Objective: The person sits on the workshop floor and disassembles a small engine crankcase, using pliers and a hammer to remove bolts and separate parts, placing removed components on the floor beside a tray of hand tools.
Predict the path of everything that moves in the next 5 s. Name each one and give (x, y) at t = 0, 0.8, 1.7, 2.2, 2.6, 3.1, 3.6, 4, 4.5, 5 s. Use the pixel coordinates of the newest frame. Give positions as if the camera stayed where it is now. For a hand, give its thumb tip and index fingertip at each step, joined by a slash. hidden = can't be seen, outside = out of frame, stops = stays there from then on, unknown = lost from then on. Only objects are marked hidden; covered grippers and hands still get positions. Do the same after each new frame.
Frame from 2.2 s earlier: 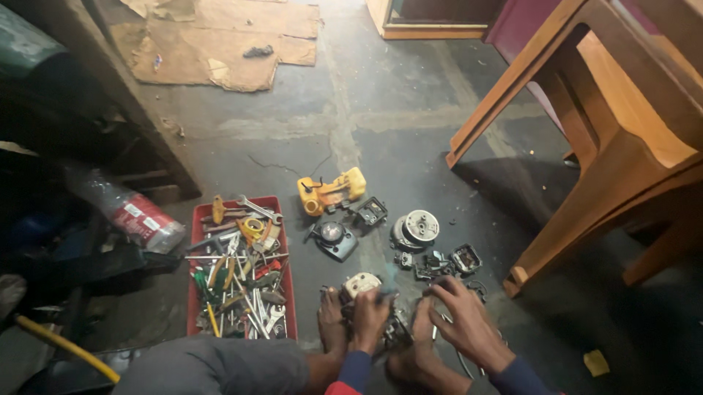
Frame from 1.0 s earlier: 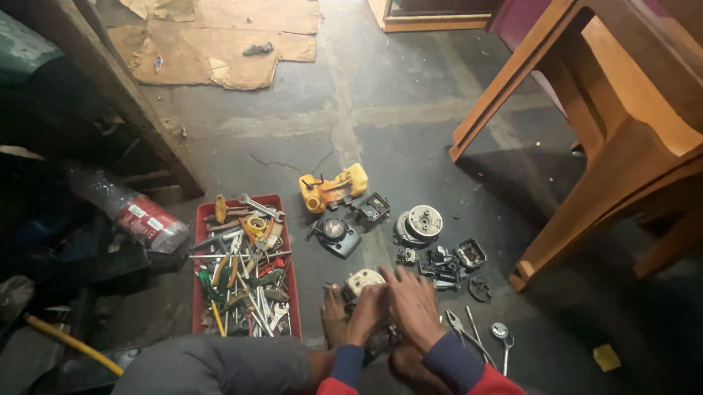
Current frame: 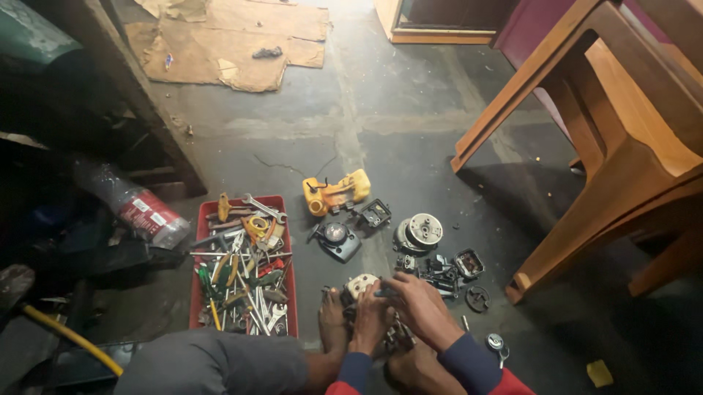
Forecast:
teal-handled T-wrench: (384, 293) (390, 289) (478, 310) (611, 340) (562, 351) (542, 349) (502, 338) (471, 355) (468, 361) (450, 347)
left hand: (392, 307)/(396, 297) (395, 303)/(397, 291) (412, 304)/(405, 281) (492, 345)/(503, 314) (335, 282)/(331, 280) (339, 292)/(340, 295) (459, 331)/(438, 302) (393, 298)/(375, 271) (382, 320)/(362, 279) (385, 317)/(355, 271)
right hand: (393, 307)/(385, 288) (404, 298)/(393, 278) (487, 327)/(481, 299) (610, 350)/(609, 323) (578, 366)/(577, 342) (546, 360)/(542, 334) (507, 356)/(501, 322) (482, 366)/(467, 340) (478, 389)/(461, 342) (467, 380)/(446, 344)

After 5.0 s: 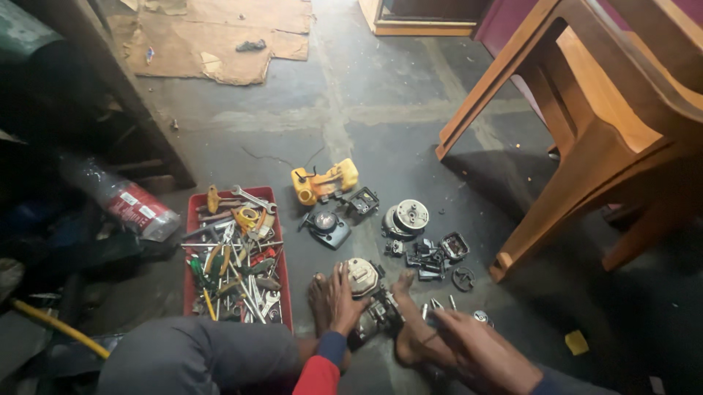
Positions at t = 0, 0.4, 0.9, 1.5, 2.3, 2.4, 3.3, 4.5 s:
teal-handled T-wrench: (436, 319) (409, 263) (378, 248) hidden hidden hidden (347, 241) hidden
left hand: (375, 298)/(346, 255) (376, 288)/(344, 255) (370, 290)/(341, 260) (375, 291)/(342, 261) (361, 281)/(349, 265) (356, 268)/(353, 254) (355, 256)/(355, 254) (350, 261)/(349, 259)
right hand: (452, 348)/(432, 317) (406, 274)/(406, 257) (375, 253)/(375, 247) (351, 252)/(351, 238) (334, 256)/(338, 244) (334, 255)/(333, 234) (355, 248)/(352, 245) (354, 246)/(348, 243)

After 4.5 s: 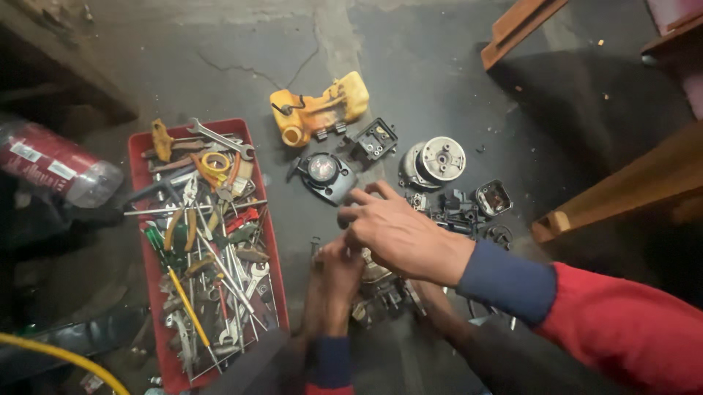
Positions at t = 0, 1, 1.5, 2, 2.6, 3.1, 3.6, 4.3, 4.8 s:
teal-handled T-wrench: hidden (357, 241) (355, 238) (353, 234) (354, 232) (352, 235) (349, 229) (354, 229) (352, 217)
right hand: (364, 253)/(354, 248) (373, 234)/(350, 219) (381, 241)/(354, 227) (369, 240)/(347, 211) (372, 237)/(358, 228) (362, 241)/(351, 219) (367, 248)/(341, 213) (370, 244)/(350, 238) (368, 233)/(361, 215)

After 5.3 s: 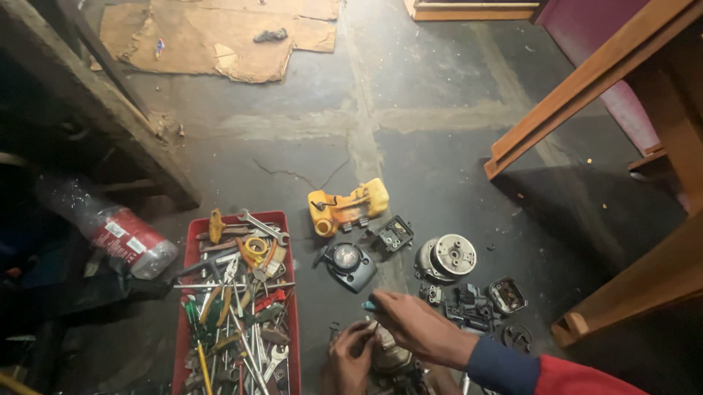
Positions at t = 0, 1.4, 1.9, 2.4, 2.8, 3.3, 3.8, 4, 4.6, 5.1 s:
teal-handled T-wrench: (372, 307) hidden hidden hidden (349, 324) (351, 339) (352, 334) (352, 334) (352, 335) (357, 331)
left hand: (376, 338)/(370, 330) (374, 344)/(372, 319) (372, 337)/(372, 324) (376, 336)/(368, 315) (360, 336)/(349, 327) (362, 338)/(350, 334) (365, 338)/(367, 335) (360, 345)/(359, 339) (366, 334)/(361, 329) (355, 342)/(355, 338)
right hand: (378, 322)/(381, 309) (378, 336)/(355, 307) (380, 343)/(354, 320) (353, 347)/(340, 336) (376, 338)/(361, 312) (367, 342)/(352, 322) (362, 342)/(361, 329) (359, 325)/(355, 310) (366, 339)/(359, 331) (368, 332)/(358, 309)

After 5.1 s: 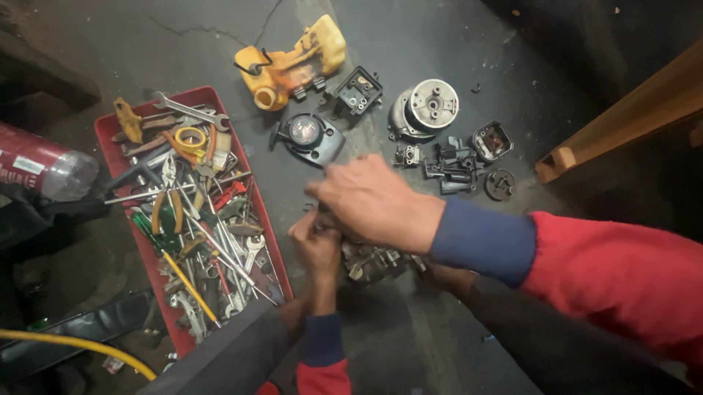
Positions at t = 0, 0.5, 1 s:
teal-handled T-wrench: (323, 214) (314, 208) (307, 198)
left hand: (327, 223)/(327, 218) (335, 213)/(335, 210) (325, 216)/(319, 205)
right hand: (330, 216)/(315, 193) (324, 225)/(320, 212) (320, 211)/(316, 183)

